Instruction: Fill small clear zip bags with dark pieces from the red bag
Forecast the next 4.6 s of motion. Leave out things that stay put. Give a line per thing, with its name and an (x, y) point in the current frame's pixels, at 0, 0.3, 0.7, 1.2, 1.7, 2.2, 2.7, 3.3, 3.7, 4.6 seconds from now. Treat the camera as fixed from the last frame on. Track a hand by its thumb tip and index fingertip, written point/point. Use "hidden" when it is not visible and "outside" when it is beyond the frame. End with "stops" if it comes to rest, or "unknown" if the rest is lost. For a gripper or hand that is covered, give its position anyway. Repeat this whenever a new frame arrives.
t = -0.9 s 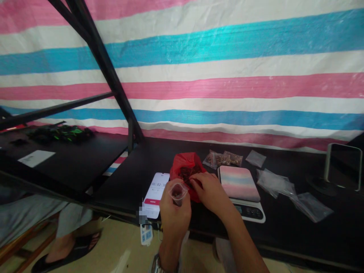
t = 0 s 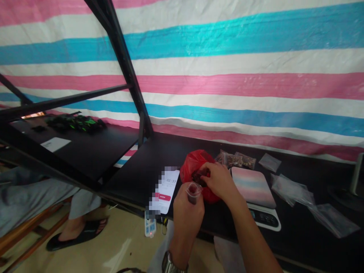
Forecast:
small clear zip bag: (193, 193) (194, 193) (193, 190) (194, 190) (188, 198) (222, 180) (243, 184) (243, 184) (243, 185) (223, 192)
left hand: (196, 188)/(199, 190) (197, 189)/(199, 188) (202, 185)/(196, 184) (202, 186)/(198, 180) (199, 186)/(190, 185) (219, 192)/(201, 175) (211, 186)/(202, 177) (201, 188)/(204, 186) (204, 188)/(209, 188) (221, 186)/(224, 186)
right hand: (203, 176)/(200, 173) (203, 174)/(200, 172) (206, 177)/(203, 173) (204, 185)/(197, 177) (206, 175)/(202, 170) (230, 174)/(228, 175) (262, 170)/(258, 169) (266, 172)/(259, 172) (255, 174)/(251, 176) (234, 177)/(234, 168)

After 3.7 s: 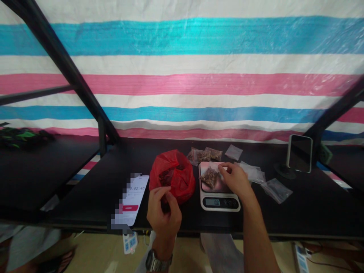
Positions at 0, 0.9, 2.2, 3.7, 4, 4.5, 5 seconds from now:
small clear zip bag: (211, 177) (186, 190) (183, 192) (218, 148) (203, 154) (210, 153) (210, 153)
small clear zip bag: hidden hidden hidden hidden hidden (240, 170) (215, 176)
left hand: (167, 190)/(172, 189) (182, 185)/(188, 184) (179, 186)/(186, 187) (155, 195)/(160, 182) (150, 194)/(156, 185) (151, 196)/(157, 192) (201, 190)/(201, 182)
right hand: (220, 166)/(218, 168) (191, 174)/(194, 165) (183, 185)/(183, 170) (217, 142)/(219, 140) (203, 153)/(199, 151) (239, 169)/(241, 167) (214, 160)/(214, 163)

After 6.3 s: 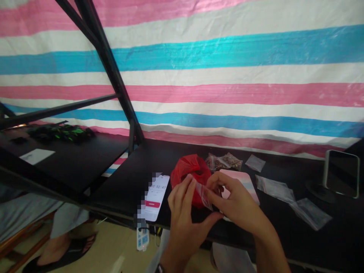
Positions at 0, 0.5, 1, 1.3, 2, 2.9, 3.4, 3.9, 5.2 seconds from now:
small clear zip bag: (202, 193) (178, 203) (195, 212) (197, 213) (192, 221) (201, 220) (190, 214) (189, 211) (180, 194)
tiny clear plastic cup: hidden hidden (189, 180) (189, 180) (197, 185) (199, 186) (195, 184) (199, 180) (193, 176)
red plastic bag of dark pieces: (190, 177) (190, 177) (190, 180) (188, 179) (190, 184) stops
left hand: (210, 202)/(193, 182) (187, 198)/(185, 193) (206, 215)/(203, 215) (205, 217)/(205, 211) (205, 225)/(200, 228) (211, 224)/(210, 221) (202, 213)/(200, 215) (200, 211)/(201, 212) (189, 190)/(185, 187)
right hand: (204, 190)/(206, 194) (200, 172)/(196, 178) (204, 193)/(206, 204) (204, 185)/(197, 180) (196, 180)/(197, 180) (202, 186)/(200, 188) (193, 185)/(193, 185) (198, 179)/(195, 181) (195, 182)/(193, 177)

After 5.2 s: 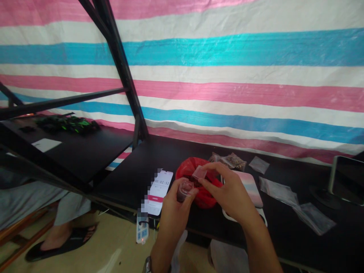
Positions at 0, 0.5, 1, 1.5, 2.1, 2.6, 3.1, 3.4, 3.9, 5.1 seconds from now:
tiny clear plastic cup: (200, 173) (202, 174) (200, 178) (199, 179) (192, 178) (191, 175) (200, 171) hidden hidden (186, 178)
right hand: (201, 179)/(198, 174) (201, 173)/(198, 173) (198, 179)/(195, 179) (202, 175)/(200, 179) (195, 183)/(194, 177) (195, 180)/(193, 171) (200, 173)/(198, 170) (193, 176)/(191, 176) (195, 174)/(195, 176) (189, 184)/(185, 179)

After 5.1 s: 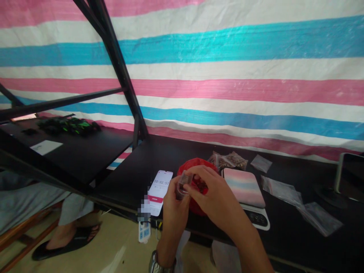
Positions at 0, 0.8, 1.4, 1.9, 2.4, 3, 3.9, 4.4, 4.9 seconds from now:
small clear zip bag: (181, 190) (178, 190) (173, 188) (179, 193) (184, 192) (185, 192) (201, 232) (199, 226) (193, 213)
tiny clear plastic cup: (185, 179) (202, 173) hidden hidden (209, 175) (190, 180) (213, 200) (206, 187) (209, 190)
red plastic bag of dark pieces: (198, 184) (198, 184) (198, 184) (201, 191) (201, 188) stops
left hand: (190, 186)/(185, 178) (186, 182)/(183, 181) (182, 179)/(180, 182) (177, 178)/(179, 182) (193, 186)/(188, 182) (194, 186)/(190, 180) (212, 238)/(213, 240) (211, 229)/(209, 233) (206, 212)/(205, 216)
right hand: (188, 185)/(183, 179) (200, 174)/(198, 172) (192, 177)/(189, 176) (198, 183)/(194, 183) (211, 173)/(208, 172) (197, 188)/(189, 177) (217, 205)/(210, 203) (211, 189)/(204, 185) (210, 190)/(205, 188)

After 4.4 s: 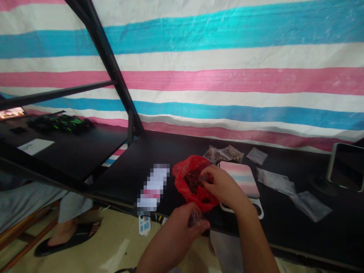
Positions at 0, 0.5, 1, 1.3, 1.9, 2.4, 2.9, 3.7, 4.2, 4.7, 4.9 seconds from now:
small clear zip bag: (195, 218) (188, 206) (183, 200) (174, 201) (186, 188) (185, 188) (177, 192) (233, 162) (238, 175) (242, 177) (242, 177)
tiny clear plastic cup: (202, 180) (205, 183) (204, 168) (202, 168) (194, 170) (185, 177) (192, 177) hidden hidden hidden hidden
left hand: (207, 220)/(204, 224) (202, 204)/(201, 208) (191, 183)/(189, 184) (158, 185)/(172, 178) (194, 182)/(188, 176) (194, 183)/(186, 173) (188, 181)/(182, 175) (229, 160)/(228, 162) (217, 160)/(219, 160) (201, 174)/(206, 175) (202, 177)/(208, 178)
right hand: (207, 182)/(200, 178) (205, 183)/(201, 181) (207, 166)/(206, 166) (206, 166)/(205, 166) (200, 170)/(198, 167) (193, 184)/(184, 172) (196, 175)/(193, 172) (237, 159)/(232, 161) (244, 162)/(239, 165) (274, 164)/(263, 163) (272, 163)/(263, 163)

